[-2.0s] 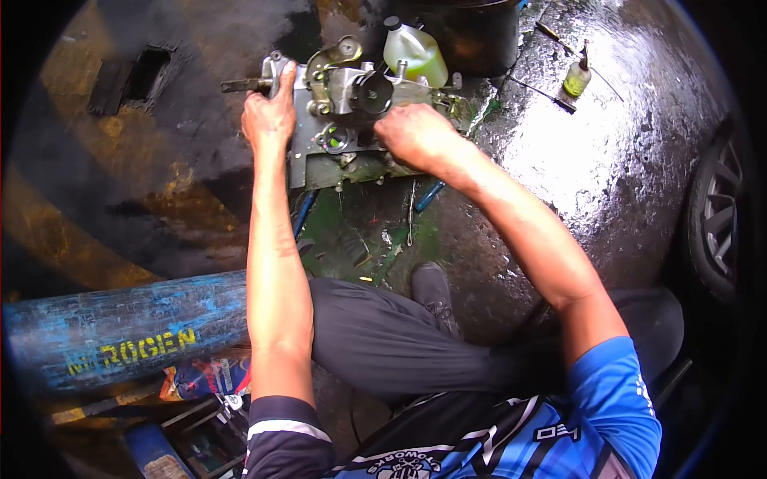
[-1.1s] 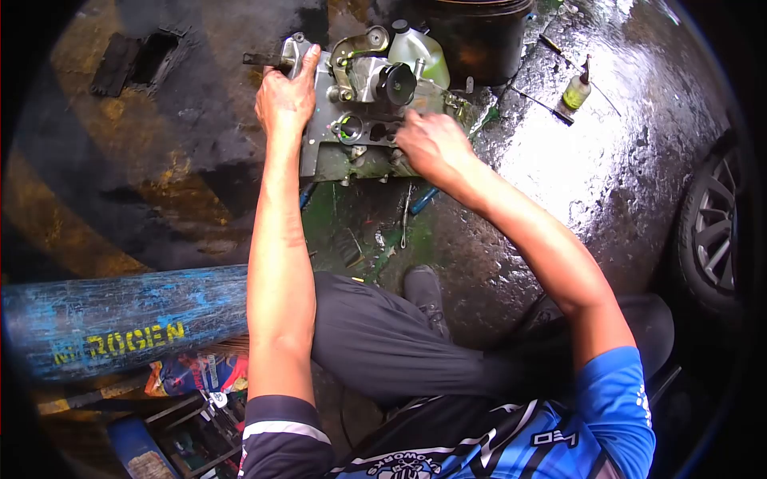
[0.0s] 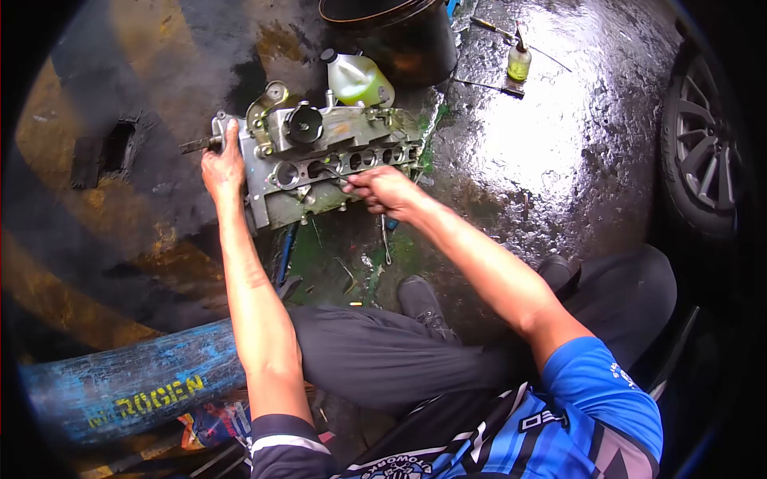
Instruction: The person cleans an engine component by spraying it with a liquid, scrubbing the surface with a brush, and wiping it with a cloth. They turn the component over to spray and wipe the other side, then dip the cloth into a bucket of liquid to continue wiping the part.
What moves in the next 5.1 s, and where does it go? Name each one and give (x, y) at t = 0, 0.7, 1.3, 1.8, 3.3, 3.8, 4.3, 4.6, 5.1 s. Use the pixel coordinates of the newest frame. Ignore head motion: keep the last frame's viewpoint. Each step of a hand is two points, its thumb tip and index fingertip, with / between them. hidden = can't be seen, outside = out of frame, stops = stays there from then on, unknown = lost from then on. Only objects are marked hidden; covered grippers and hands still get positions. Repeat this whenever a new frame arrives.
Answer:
silver metal engine valve cover: (318, 158) (321, 161) (338, 151) (337, 145) (327, 161) (323, 169) (320, 172) (315, 171) (313, 165)
small black scrub brush: (337, 175) (414, 154) (430, 132) (490, 145) stops
spray bottle of green liquid: (518, 63) (518, 63) (518, 63) (520, 63) (454, 201) (445, 206) (444, 203) (439, 208) (374, 235)
left hand: (235, 121)/(215, 144) (231, 132)/(219, 149) (229, 136)/(230, 139) (216, 124)/(226, 136) (207, 156)/(221, 164) (206, 161)/(225, 170) (207, 160)/(224, 172) (205, 159)/(225, 170) (210, 152)/(214, 173)
right hand: (353, 177)/(350, 188) (417, 151)/(419, 152) (450, 130)/(454, 136) (507, 51)/(548, 38) (443, 158)/(445, 147) (431, 164)/(435, 161) (429, 160)/(432, 157) (419, 164)/(423, 163) (327, 210)/(340, 198)

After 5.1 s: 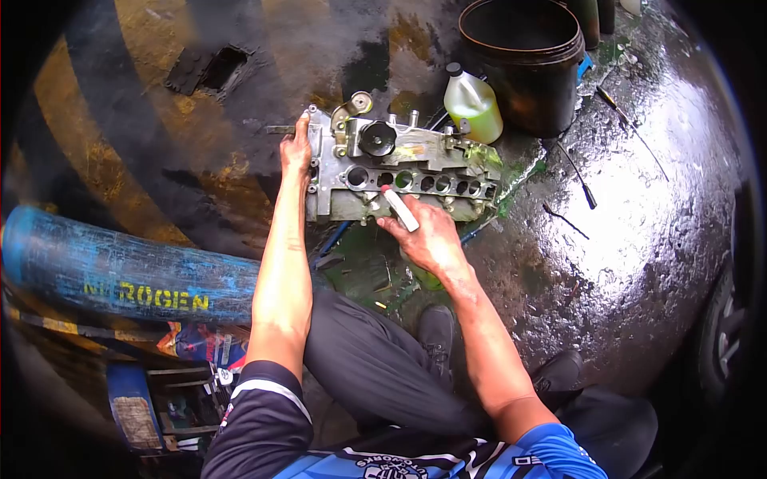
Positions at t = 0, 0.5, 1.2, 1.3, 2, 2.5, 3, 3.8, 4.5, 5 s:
silver metal engine valve cover: (395, 168) (394, 165) (395, 150) (396, 154) (394, 186) (394, 187) (400, 180) (431, 172) (412, 167) (397, 167)
small black scrub brush: (566, 220) (566, 220) (566, 220) (566, 220) (566, 220) (566, 220) (566, 220) (557, 218) (436, 98) (402, 107)
spray bottle of green liquid: (419, 257) (395, 235) (452, 245) (458, 246) (428, 269) (426, 254) (437, 250) (538, 233) stops
left hand: (305, 116)/(303, 135) (309, 111)/(309, 128) (317, 104)/(328, 110) (319, 103)/(331, 109) (328, 106)/(349, 117) (328, 107)/(348, 117) (336, 100)/(343, 108) (328, 83)/(335, 82) (331, 81)/(341, 91) (328, 82)/(340, 88)
right hand: (385, 219)/(403, 212) (358, 178)/(382, 177) (409, 196)/(419, 185) (414, 199)/(421, 179) (376, 226)/(399, 216) (380, 210)/(397, 190) (393, 192)/(412, 181) (561, 247)/(559, 215) (427, 100)/(436, 90) (387, 109)/(401, 105)

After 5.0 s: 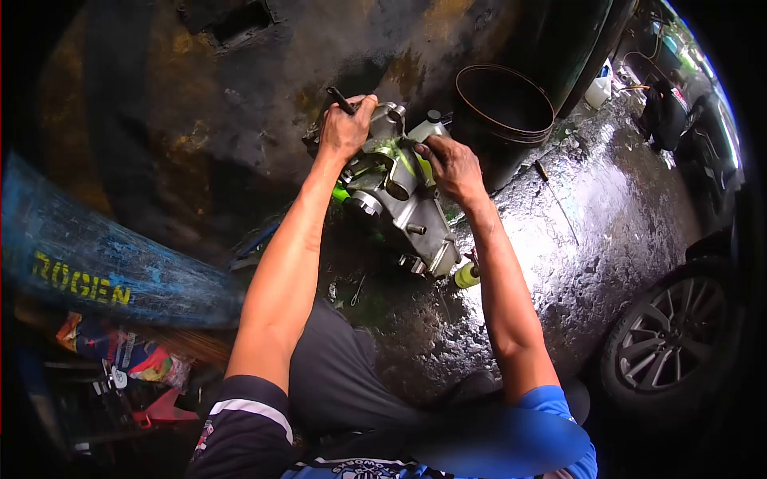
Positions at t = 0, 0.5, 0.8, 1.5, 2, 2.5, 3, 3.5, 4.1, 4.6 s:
silver metal engine valve cover: (401, 198) (405, 194) (409, 191) (401, 198) (408, 197) (404, 174) (412, 175) (428, 187) (443, 187) (468, 179)
small black scrub brush: (412, 144) (418, 135) (427, 139) (416, 159) (500, 222) (503, 231) stops
spray bottle of green liquid: (467, 273) (467, 273) (467, 273) (467, 273) (467, 273) (481, 258) (481, 170) stops
black plastic bucket: (501, 120) (501, 120) (501, 120) (501, 120) (501, 120) (501, 120) (501, 120) (512, 134) (513, 111) (521, 108)
left hand: (374, 96)/(371, 104) (383, 94)/(377, 100) (384, 90)/(374, 96) (376, 96)/(372, 103) (376, 97)/(369, 102) (352, 89)/(339, 97) (348, 104)/(338, 115) (350, 120)/(348, 143) (370, 116)/(365, 138) (419, 102)/(406, 119)
right hand: (419, 146)/(427, 146) (422, 136)/(437, 148) (432, 144)/(440, 156) (424, 160)/(435, 162) (502, 227)/(506, 233) (491, 243)/(493, 247) (493, 128)/(504, 119) (511, 187)/(510, 179) (506, 140)/(512, 140) (529, 195)/(541, 184)

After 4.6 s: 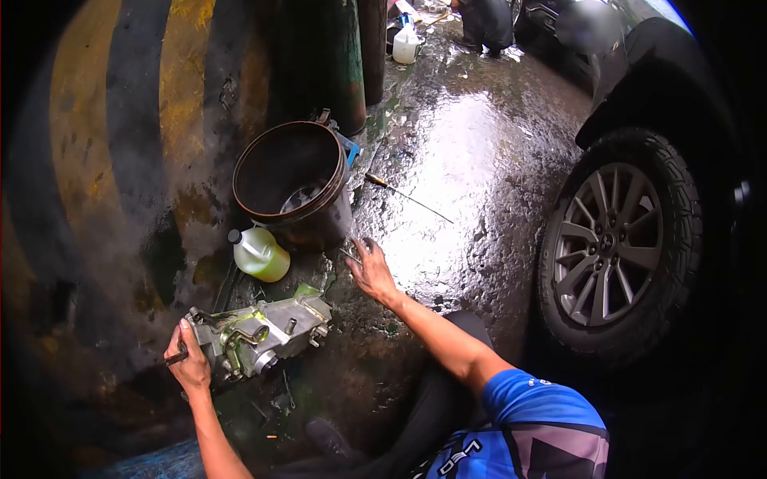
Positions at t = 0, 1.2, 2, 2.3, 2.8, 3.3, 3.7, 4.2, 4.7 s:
silver metal engine valve cover: (261, 335) (253, 291) (253, 325) (270, 322) (286, 274) (277, 275) stops
black plastic bucket: (294, 182) (293, 188) (365, 185) (384, 181) (386, 175) (394, 181) (404, 199) (390, 184) (392, 185)
left hand: (181, 322)/(190, 327) (200, 245)/(192, 255) (208, 255)/(205, 267) (251, 250)/(245, 260) (215, 224)/(215, 238) (201, 232)/(197, 238) (198, 234)/(195, 241) (204, 234)/(199, 239) (201, 237)/(200, 247)
right hand: (349, 261)/(356, 237) (329, 167)/(350, 162) (429, 152)/(423, 154) (439, 158)/(440, 165) (441, 162)/(446, 171) (453, 173)/(449, 175) (463, 192)/(456, 186) (449, 180)/(444, 179) (443, 175)/(445, 182)

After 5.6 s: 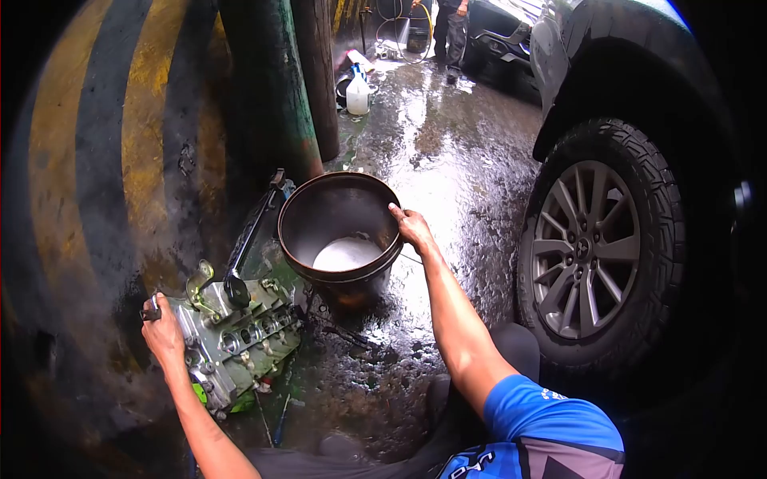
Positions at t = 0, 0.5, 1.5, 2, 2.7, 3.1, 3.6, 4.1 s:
blue-green cleaning cloth: hidden hidden hidden hidden hidden hidden (378, 105) (334, 244)
right hand: (390, 206)/(398, 218) (371, 164)/(375, 156) (353, 213)/(355, 207) (363, 218)/(367, 218) (369, 146)/(362, 155) (429, 67)/(438, 75) (380, 100)/(374, 97) (334, 241)/(332, 243)

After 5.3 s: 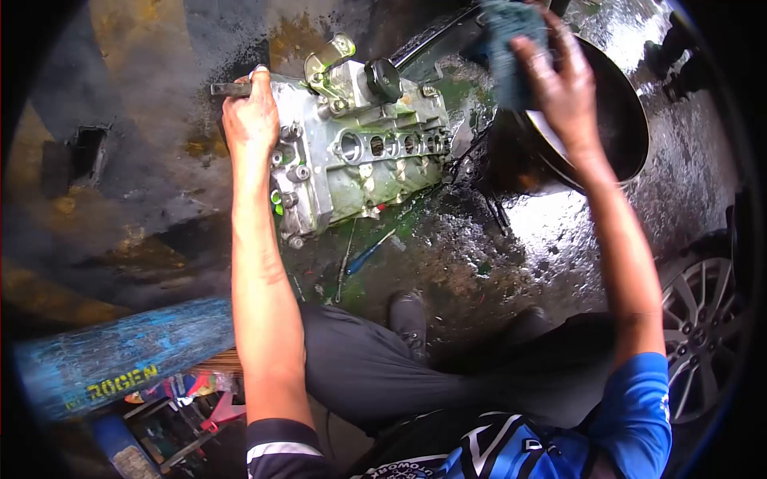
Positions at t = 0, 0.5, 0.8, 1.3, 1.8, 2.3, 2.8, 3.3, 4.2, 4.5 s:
silver metal engine valve cover: (354, 146) (365, 146) (365, 148) (365, 151) (372, 148) (372, 145) (365, 147) stops
blue-green cleaning cloth: (513, 50) (360, 189) (376, 195) (367, 176) (378, 176) (390, 184) (393, 202) (405, 185) (419, 177) (407, 179)
left hand: (262, 66)/(260, 87) (270, 60)/(263, 74) (273, 63)/(266, 80) (273, 65)/(267, 80) (283, 51)/(277, 71) (284, 53)/(274, 71) (281, 59)/(272, 75) (279, 57)/(274, 78) (284, 56)/(276, 80) (287, 58)/(281, 82)
right hand: (518, 45)/(527, 16) (366, 211)/(349, 189) (382, 214)/(372, 192) (381, 201)/(372, 180) (391, 194)/(388, 173) (395, 191)/(397, 162) (393, 219)/(389, 194) (408, 200)/(408, 175) (418, 190)/(420, 169) (408, 189)/(401, 176)

